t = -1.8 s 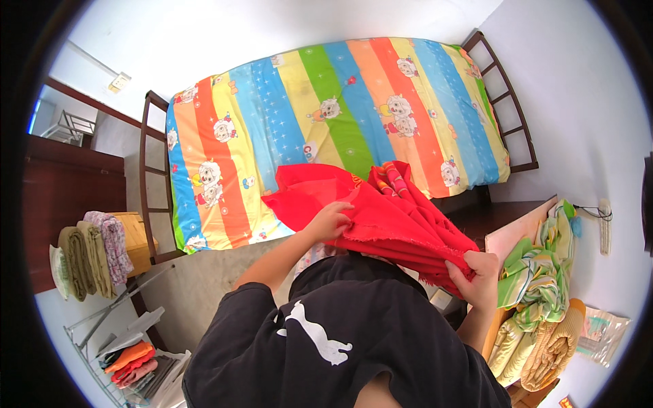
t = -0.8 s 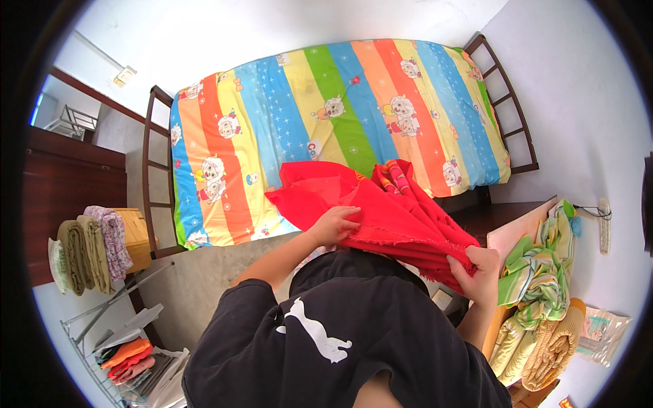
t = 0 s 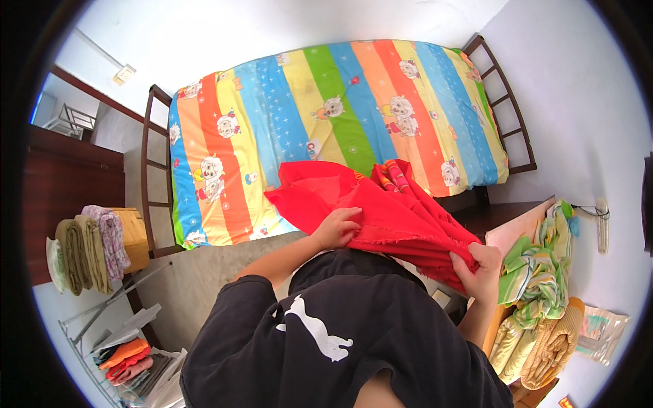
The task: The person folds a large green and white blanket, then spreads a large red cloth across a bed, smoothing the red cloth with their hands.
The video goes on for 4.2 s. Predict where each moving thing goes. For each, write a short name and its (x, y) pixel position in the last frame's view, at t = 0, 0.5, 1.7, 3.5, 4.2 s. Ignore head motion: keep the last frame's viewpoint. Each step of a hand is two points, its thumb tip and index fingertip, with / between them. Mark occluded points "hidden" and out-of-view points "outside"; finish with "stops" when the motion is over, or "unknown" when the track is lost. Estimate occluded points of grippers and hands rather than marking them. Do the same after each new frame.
large red floral cloth: (377, 214) (377, 213) (375, 213) (302, 193) (208, 7)
left hand: (350, 235)/(358, 228) (355, 233)/(360, 228) (347, 240)/(360, 225) (262, 234)/(255, 228) (74, 115)/(67, 114)
right hand: (453, 255)/(466, 261) (451, 253)/(456, 250) (456, 247)/(459, 246) (359, 207)/(361, 195) outside

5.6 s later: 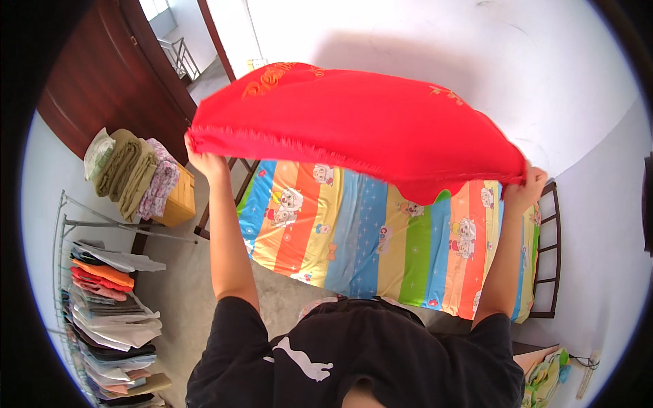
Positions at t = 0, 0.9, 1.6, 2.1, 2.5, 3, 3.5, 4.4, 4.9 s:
large red floral cloth: (359, 124) (353, 209) (336, 207) (333, 212) (333, 214) (328, 214) (328, 210) (334, 215) (358, 205)
left hand: (204, 130)/(200, 125) (265, 259)/(264, 257) (253, 290)/(250, 288) (271, 300)/(271, 297) (279, 287)/(288, 284) (288, 285)/(291, 278) (303, 292)/(303, 281) (310, 300)/(309, 293) (303, 273)/(304, 264)
right hand: (521, 171)/(526, 158) (406, 277)/(408, 269) (366, 248)/(365, 247) (315, 207)/(315, 207) (313, 202)/(317, 203) (310, 197)/(315, 201) (298, 185)/(313, 189) (307, 209)/(314, 209) (342, 154)/(341, 156)

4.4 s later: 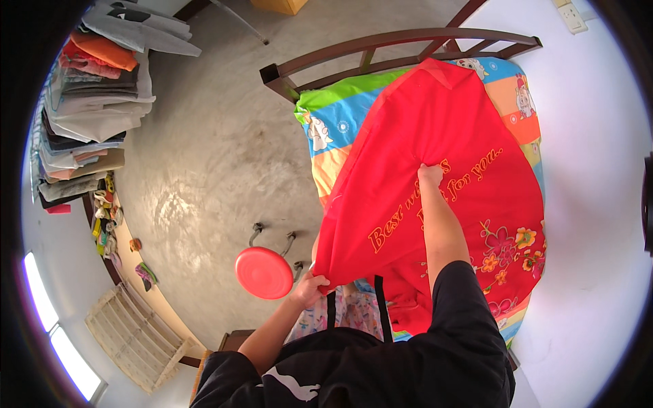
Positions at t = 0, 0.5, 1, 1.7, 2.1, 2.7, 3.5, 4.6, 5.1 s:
large red floral cloth: (434, 204) (461, 242) (460, 282) (424, 175) (435, 179) (447, 196) (447, 196) (443, 219) (429, 235)
left hand: (326, 281)/(332, 268) (353, 275)/(363, 255) (390, 250)/(394, 246) (293, 124)/(294, 121) (321, 131)/(312, 126) (428, 115)/(409, 123) (422, 117)/(401, 124) unknown
right hand: (422, 164)/(426, 172) (514, 189)/(511, 190) (547, 257)/(542, 256) (457, 73)/(458, 78) (441, 137)/(441, 142) (413, 174)/(412, 187) (408, 174)/(407, 189) (485, 166)/(494, 169) (465, 194)/(468, 203)

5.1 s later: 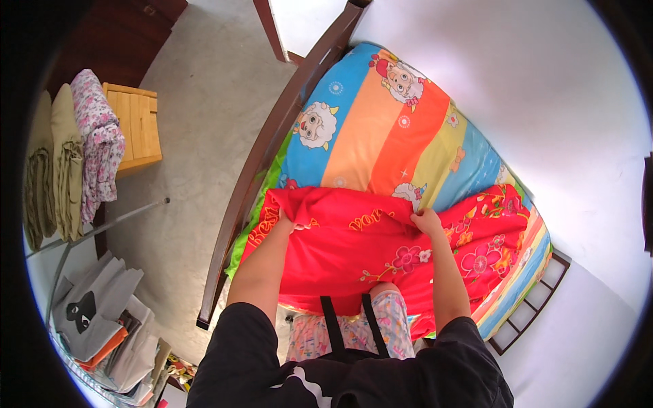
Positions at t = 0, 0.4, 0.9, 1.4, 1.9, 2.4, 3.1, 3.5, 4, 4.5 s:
large red floral cloth: (406, 253) (401, 248) (396, 203) (392, 202) (383, 203) (391, 203) (391, 203) (391, 203) (401, 213) (404, 221)
right hand: (408, 216)/(418, 214) (414, 165)/(412, 167) (394, 80)/(401, 81) (369, 76)/(377, 65) (372, 78)/(377, 73) (361, 254)/(364, 265) (358, 242)/(363, 253) (363, 237)/(366, 245) (371, 309)/(376, 301) (363, 318)/(363, 312)

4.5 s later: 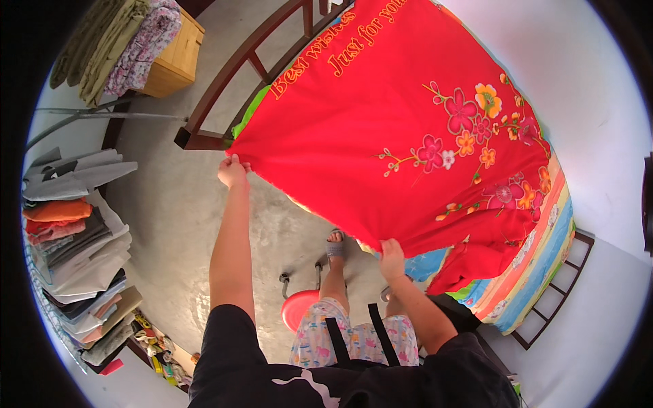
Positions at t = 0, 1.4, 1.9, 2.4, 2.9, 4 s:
large red floral cloth: (428, 148) (448, 167) (435, 171) (439, 175) (454, 177) (481, 219)
left hand: (234, 155)/(236, 158) (415, 232)/(426, 204) (409, 217)/(407, 205) (420, 233)/(422, 212) (483, 244)/(494, 234) (505, 319)/(503, 314)
right hand: (380, 252)/(381, 241) (526, 291)/(529, 297) (489, 262)/(505, 259) (489, 262)/(506, 258) (483, 286)/(479, 289) (540, 309)/(540, 305)

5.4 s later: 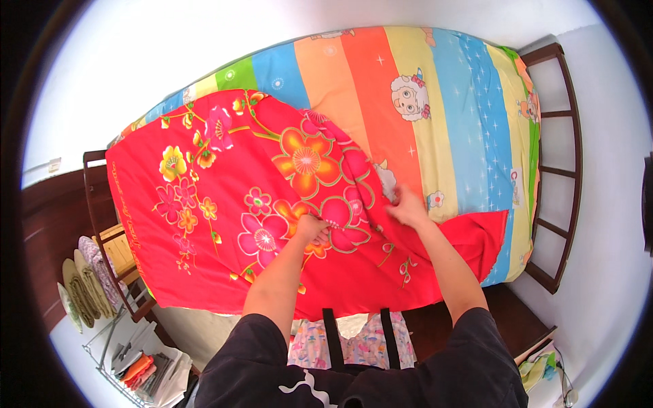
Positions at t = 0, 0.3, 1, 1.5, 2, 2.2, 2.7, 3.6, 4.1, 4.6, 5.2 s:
large red floral cloth: (281, 219) (281, 217) (323, 189) (343, 189) (356, 186) (354, 186) (390, 192) (344, 201) (310, 213) (292, 220) (290, 217)
left hand: (329, 223)/(325, 232) (329, 226)/(325, 235) (333, 224)/(322, 236) (325, 221)/(315, 232) (341, 221)/(331, 234) (404, 243)/(394, 252) (423, 269)/(418, 272) (338, 291)/(340, 291) (252, 306)/(260, 305) (258, 301)/(265, 303) (256, 316)/(255, 316)
right hand: (387, 209)/(397, 192) (384, 221)/(385, 199) (460, 173)/(474, 161) (490, 245)/(498, 245) (498, 227)/(490, 233) (486, 220)/(488, 226) (525, 268)/(524, 269) (430, 271)/(435, 267) (312, 319)/(309, 318) (299, 313)/(297, 312) (301, 309)/(297, 308)

